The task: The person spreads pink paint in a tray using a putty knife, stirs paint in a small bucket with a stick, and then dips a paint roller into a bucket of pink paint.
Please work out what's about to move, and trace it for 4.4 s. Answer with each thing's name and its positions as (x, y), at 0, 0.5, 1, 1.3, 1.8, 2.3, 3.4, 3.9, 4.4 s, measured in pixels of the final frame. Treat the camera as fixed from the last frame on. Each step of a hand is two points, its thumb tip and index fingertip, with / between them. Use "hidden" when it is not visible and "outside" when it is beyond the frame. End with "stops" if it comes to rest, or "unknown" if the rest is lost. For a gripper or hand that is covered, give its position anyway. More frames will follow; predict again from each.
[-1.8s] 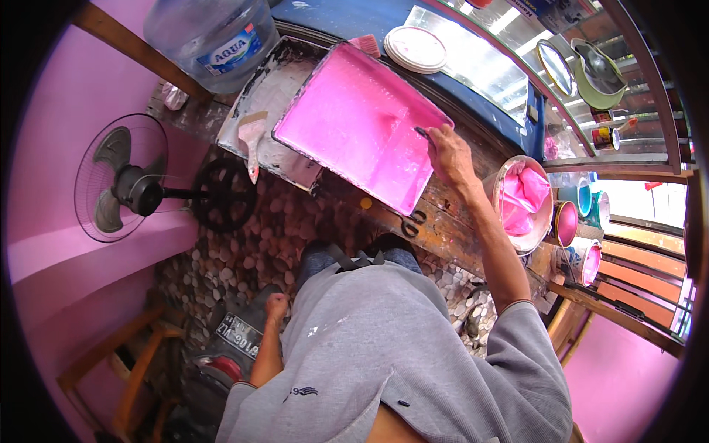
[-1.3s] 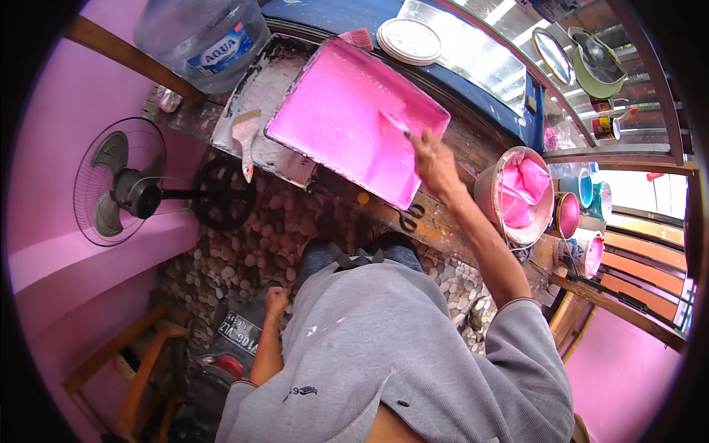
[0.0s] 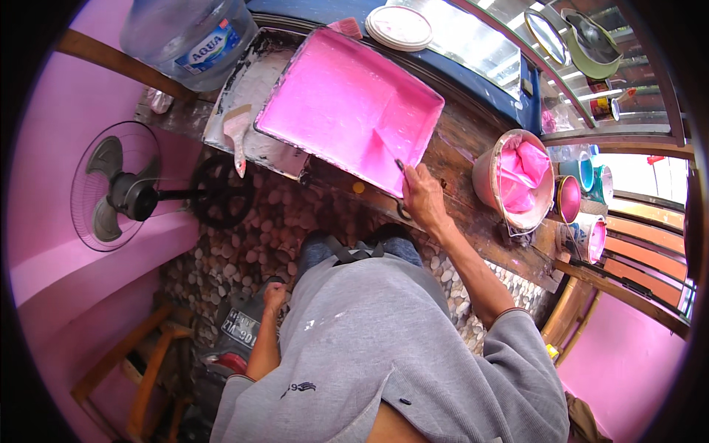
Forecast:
putty knife with black handle: (393, 155) (388, 145) (368, 140) (380, 154) (403, 161) (373, 110) (391, 137) (409, 123) (386, 180)
left hand: (285, 285)/(279, 286) (284, 281)/(279, 282) (289, 290)/(285, 291) (289, 290)/(286, 291) (275, 234)/(268, 231) (281, 196)/(269, 187) (281, 266)/(269, 260) (273, 263)/(262, 257) (277, 262)/(265, 255)
right hand: (409, 178)/(409, 173) (410, 168)/(405, 154) (388, 163)/(384, 149) (402, 175)/(396, 160) (422, 185)/(418, 172) (389, 131)/(386, 117) (406, 158)/(404, 148) (424, 136)/(422, 130) (403, 199)/(400, 189)

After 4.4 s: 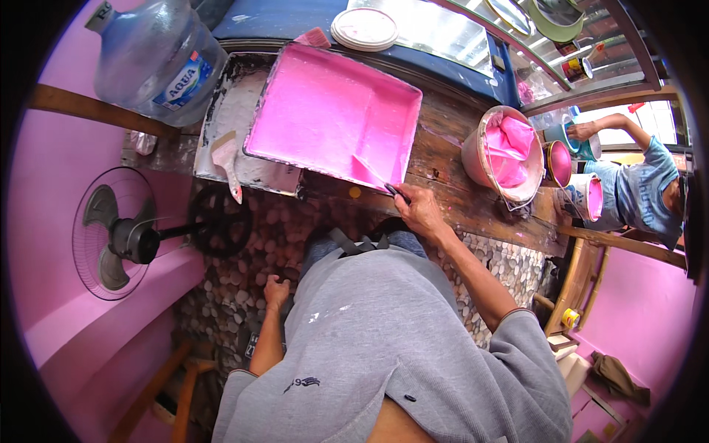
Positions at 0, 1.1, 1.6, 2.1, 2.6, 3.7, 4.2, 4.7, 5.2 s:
putty knife with black handle: (380, 181) (315, 66) (406, 104) (354, 92) (336, 75) (364, 152) (416, 115) (402, 134) (405, 123)
left hand: (288, 281)/(275, 276) (289, 294)/(277, 292) (292, 295)/(280, 291) (294, 298)/(282, 295) (294, 295)/(283, 293) (291, 285)/(279, 281) (295, 289)/(282, 285) (274, 273)/(264, 268) (271, 276)/(262, 271)
right hand: (399, 196)/(395, 186) (340, 68)/(332, 68) (423, 112)/(418, 104) (380, 93)/(368, 92) (362, 78)/(355, 75) (391, 164)/(378, 156) (429, 127)/(430, 123) (415, 147)/(415, 143) (422, 127)/(419, 129)

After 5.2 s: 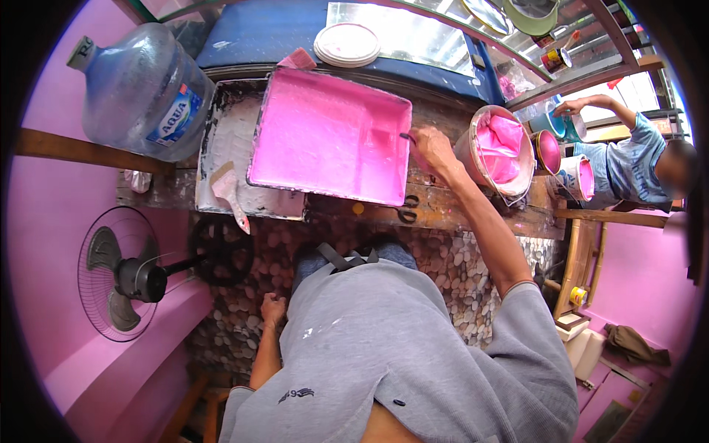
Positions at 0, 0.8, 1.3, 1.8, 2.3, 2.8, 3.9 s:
putty knife with black handle: (399, 135) (401, 129) (402, 143) (398, 193) (402, 177) (409, 168) (402, 153)
right hand: (416, 137)/(413, 139) (419, 135)/(415, 131) (416, 154)/(417, 154) (415, 200)/(418, 201) (417, 188)/(420, 190) (423, 180)/(426, 179) (417, 161)/(420, 163)

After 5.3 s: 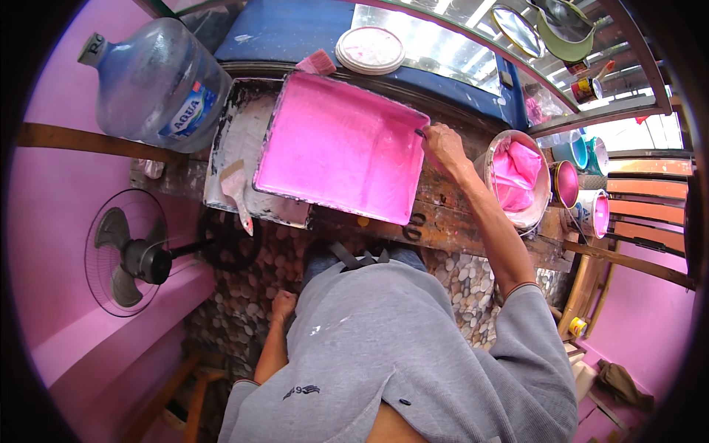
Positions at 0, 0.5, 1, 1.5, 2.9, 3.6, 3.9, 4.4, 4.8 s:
putty knife with black handle: (414, 131) (417, 134) (415, 155) (409, 194) (412, 155) (415, 136) (404, 167) (402, 208) (412, 176)
right hand: (426, 137)/(427, 138) (429, 145)/(430, 142) (429, 166)/(430, 164) (422, 203)/(425, 202) (425, 168)/(424, 166) (429, 149)/(428, 147) (418, 180)/(416, 175) (418, 219)/(421, 212) (426, 189)/(430, 188)

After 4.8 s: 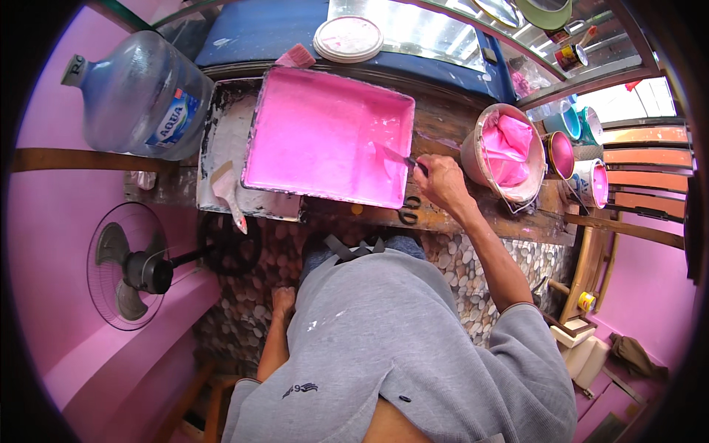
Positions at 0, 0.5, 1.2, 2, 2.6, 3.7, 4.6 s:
putty knife with black handle: (402, 158) (385, 164) (384, 191) (413, 127) (398, 194) (401, 178) (398, 187)
left hand: (294, 287)/(291, 293) (295, 293)/(290, 295) (296, 289)/(291, 289) (299, 294)/(293, 294) (297, 288)/(292, 289) (285, 281)/(280, 285) (341, 292)/(338, 299)
right hand: (417, 170)/(421, 169) (403, 176)/(406, 172) (402, 211)/(402, 202) (421, 137)/(422, 131) (412, 202)/(409, 194) (413, 187)/(414, 180) (421, 203)/(420, 192)

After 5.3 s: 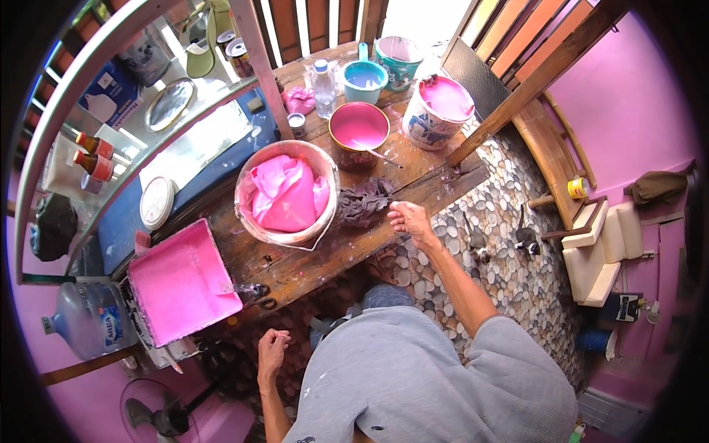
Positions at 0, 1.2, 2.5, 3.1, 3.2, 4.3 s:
putty knife with black handle: (241, 289) (241, 289) (237, 296) (190, 316) (190, 314) (183, 314)
left hand: (284, 334)/(286, 337) (310, 295)/(305, 300) (256, 302)/(256, 310) (177, 331)/(176, 332) (177, 326)/(176, 327) (284, 315)/(263, 303)
right hand: (394, 203)/(391, 209) (387, 147)/(384, 154) (395, 208)/(398, 211) (397, 226)/(398, 229) (403, 228)/(403, 230) (354, 153)/(375, 157)

